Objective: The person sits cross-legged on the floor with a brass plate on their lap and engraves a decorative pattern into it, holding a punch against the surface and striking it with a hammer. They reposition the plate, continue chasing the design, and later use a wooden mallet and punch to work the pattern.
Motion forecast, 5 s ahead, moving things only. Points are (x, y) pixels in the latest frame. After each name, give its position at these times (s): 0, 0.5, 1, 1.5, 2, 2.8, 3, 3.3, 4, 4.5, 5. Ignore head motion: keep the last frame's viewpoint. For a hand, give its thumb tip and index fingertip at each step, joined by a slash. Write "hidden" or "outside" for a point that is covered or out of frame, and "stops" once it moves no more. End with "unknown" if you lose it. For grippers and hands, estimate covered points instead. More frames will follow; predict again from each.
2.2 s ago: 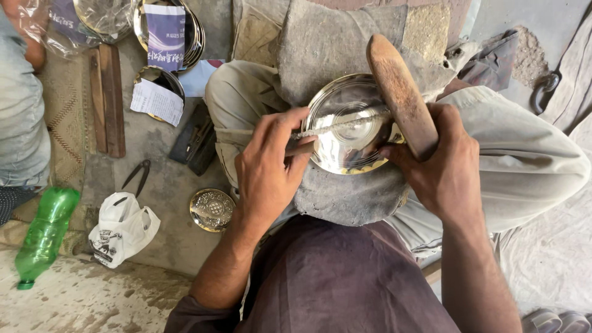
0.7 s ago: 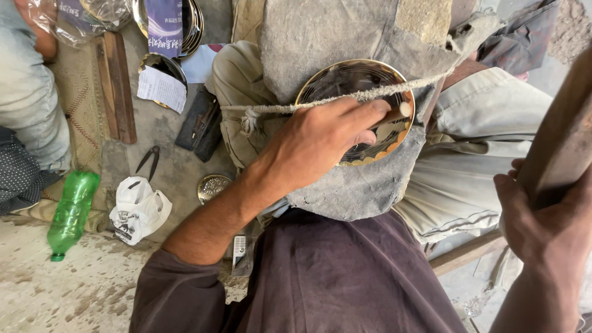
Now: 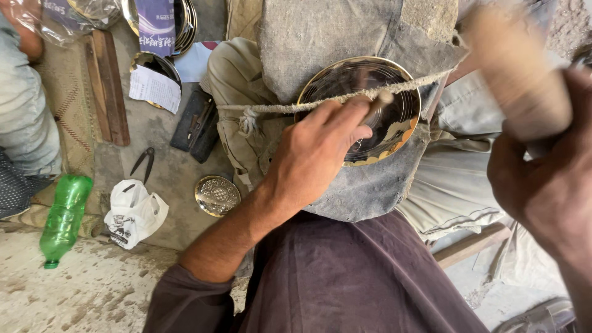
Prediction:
wooden mallet bar: (520, 81) (421, 89) (479, 106) (480, 164) (450, 89) (500, 32) (485, 43) (477, 81) (449, 159) (543, 104) (412, 34)
small punch: (376, 107) (338, 118) (382, 113) (418, 144) (361, 116) (361, 106) (362, 104) (369, 105) (405, 135) (347, 103) (354, 106)
left hand: (368, 132)/(368, 102) (362, 131)/(342, 120) (376, 131)/(375, 107) (382, 139)/(393, 132) (369, 138)/(356, 110) (372, 130)/(357, 107) (371, 130)/(358, 105) (372, 131)/(363, 107) (374, 142)/(381, 133) (366, 122)/(350, 110) (370, 125)/(354, 112)
right hand: (524, 121)/(536, 81) (524, 84)/(489, 28) (545, 129)/(543, 86) (496, 178)/(522, 163) (516, 95)/(533, 62) (535, 81)/(546, 28) (539, 87)/(544, 32) (538, 112)/(537, 66) (464, 195)/(486, 171) (500, 153)/(540, 123) (522, 47)/(507, 7)

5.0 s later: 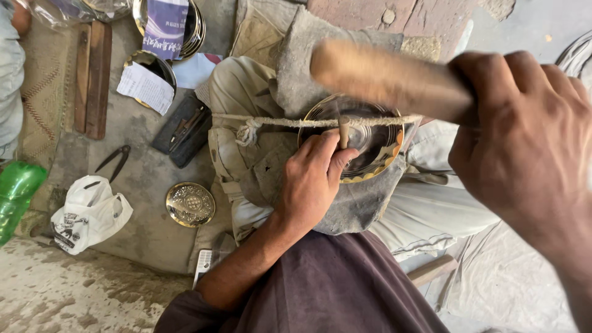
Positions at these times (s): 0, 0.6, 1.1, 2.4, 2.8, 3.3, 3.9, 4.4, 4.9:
wooden mallet bar: (400, 83) (391, 101) (472, 138) (451, 109) (398, 130) (412, 125) (431, 92) (502, 119) (398, 120)
small punch: (344, 133) (336, 141) (375, 150) (356, 139) (337, 155) (280, 107) (290, 120) (328, 138) (334, 143)
left hand: (356, 152)/(343, 139) (354, 158)/(336, 155) (363, 166)/(367, 148) (358, 162)/(349, 146) (351, 163)/(334, 161) (296, 131)/(281, 127) (296, 134)/(288, 116) (348, 150)/(331, 143) (349, 154)/(335, 141)
right hand: (479, 108)/(471, 77) (471, 105)/(457, 79) (492, 182)/(499, 151) (493, 130)/(493, 101) (468, 122)/(457, 104) (384, 169)/(423, 145) (399, 139)/(433, 124) (444, 167)/(480, 141) (483, 136)/(465, 89)

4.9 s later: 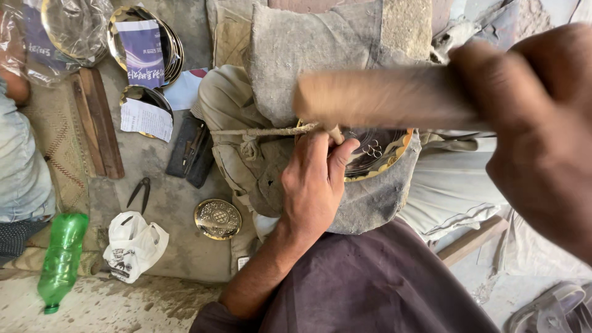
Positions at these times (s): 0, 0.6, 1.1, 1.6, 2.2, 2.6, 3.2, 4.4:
wooden mallet bar: (398, 98) (502, 144) (490, 182) (534, 119) (392, 109) (387, 113) (463, 138) (474, 106)
small punch: (336, 135) (400, 140) (385, 124) (359, 119) (325, 141) (328, 147) (378, 133) (361, 122)
left hand: (355, 143)/(336, 133) (375, 153)/(385, 134) (369, 140)/(373, 128) (360, 144)/(356, 108) (346, 143)/(324, 139) (347, 145)/(324, 144) (360, 154)/(368, 130) (354, 147)/(357, 115)
right hand: (505, 92)/(471, 44) (501, 194)/(516, 157) (463, 205)/(494, 189) (489, 169)/(511, 152) (482, 104)/(461, 52) (481, 104)/(442, 53) (505, 165)/(511, 125) (489, 153)/(501, 131)

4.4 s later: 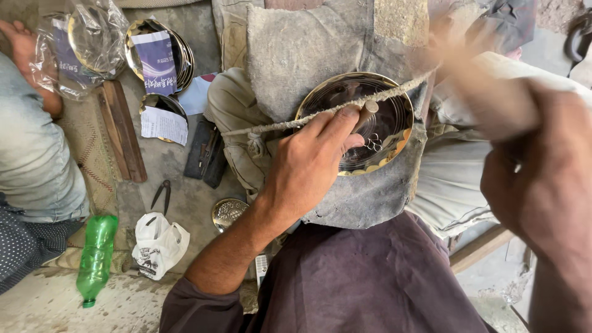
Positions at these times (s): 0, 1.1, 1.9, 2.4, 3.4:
wooden mallet bar: (486, 91) (467, 96) (465, 177) (546, 114) (473, 131)
small punch: (365, 115) (354, 125) (386, 127) (380, 118) (298, 137)
left hand: (359, 141)/(360, 109) (360, 149)/(350, 123) (365, 141)/(370, 129) (360, 140)/(365, 116) (319, 143)/(310, 144)
right hand: (505, 139)/(517, 115) (527, 121)/(508, 90) (456, 210)/(477, 194) (487, 163)/(535, 134) (456, 187)/(483, 165)

